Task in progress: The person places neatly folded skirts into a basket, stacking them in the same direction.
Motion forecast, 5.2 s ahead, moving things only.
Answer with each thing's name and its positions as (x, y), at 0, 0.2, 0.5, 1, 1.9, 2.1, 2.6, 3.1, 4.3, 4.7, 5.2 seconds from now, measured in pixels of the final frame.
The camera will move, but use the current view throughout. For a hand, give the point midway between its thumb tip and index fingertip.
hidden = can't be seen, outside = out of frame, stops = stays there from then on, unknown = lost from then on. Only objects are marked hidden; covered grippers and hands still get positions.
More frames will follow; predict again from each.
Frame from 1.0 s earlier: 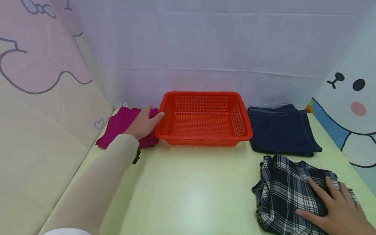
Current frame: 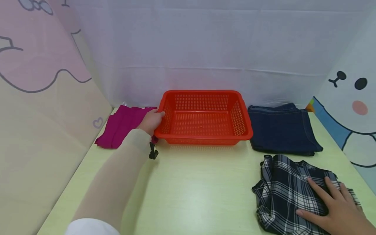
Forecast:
black and white plaid skirt: (301, 195) (301, 195) (301, 195) (297, 195) (278, 194) (272, 193) (256, 191) (244, 190) (207, 184) (202, 183) (202, 183)
right hand: (304, 192) (306, 194) (307, 196) (302, 196) (279, 195) (273, 195) (257, 192) (243, 189) (205, 182) (200, 180) (200, 181)

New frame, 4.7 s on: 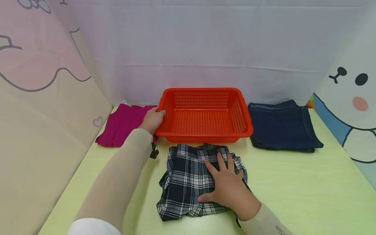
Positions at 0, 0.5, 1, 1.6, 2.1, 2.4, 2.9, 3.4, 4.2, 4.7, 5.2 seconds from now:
black and white plaid skirt: (203, 180) (202, 180) (202, 180) (203, 180) (203, 180) (203, 180) (202, 182) (202, 182) (202, 180) (203, 178) (202, 172)
left hand: (164, 110) (164, 110) (159, 110) (152, 139) (157, 158) (159, 161) (166, 166) (173, 168) (169, 166) (168, 162) (162, 152)
right hand: (200, 178) (200, 178) (204, 178) (236, 164) (241, 165) (245, 163) (236, 168) (235, 169) (234, 169) (237, 167) (241, 162)

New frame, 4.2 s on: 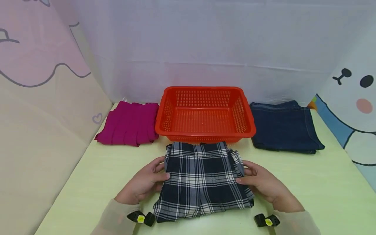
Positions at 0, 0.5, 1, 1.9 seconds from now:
black and white plaid skirt: (202, 180) (203, 178) (203, 172) (206, 131)
left hand: (170, 165) (168, 162) (163, 152) (167, 114)
right hand: (235, 170) (238, 168) (242, 164) (241, 124)

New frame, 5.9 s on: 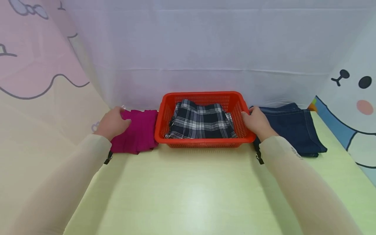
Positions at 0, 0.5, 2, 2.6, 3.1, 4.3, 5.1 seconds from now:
magenta pleated skirt: (129, 131) (129, 131) (130, 132) (129, 135) (128, 138) hidden (123, 161)
left hand: (126, 116) (115, 127) (136, 133) unknown

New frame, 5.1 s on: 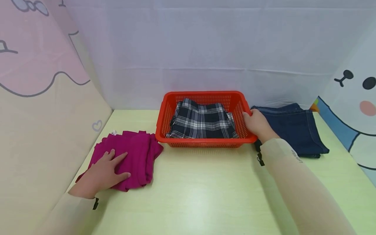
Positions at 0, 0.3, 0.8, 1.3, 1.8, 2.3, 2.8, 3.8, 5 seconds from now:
magenta pleated skirt: (123, 160) (123, 164) (122, 171) (126, 177) (133, 181) (144, 186) (150, 187) (174, 188) (200, 188)

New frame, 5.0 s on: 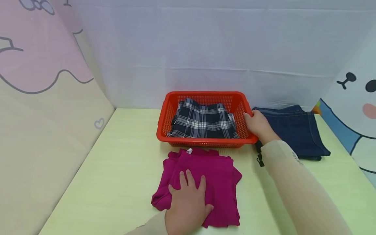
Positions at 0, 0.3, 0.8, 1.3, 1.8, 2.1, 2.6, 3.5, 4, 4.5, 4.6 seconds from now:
left hand: (206, 196) (211, 196) (213, 196) (211, 197) (202, 192) (185, 173) (168, 162) (173, 169) (173, 172) (177, 174) (177, 174)
right hand: (245, 116) (245, 116) (245, 116) (246, 115) (255, 122) (260, 137) (254, 159) (234, 172) (231, 175) stops

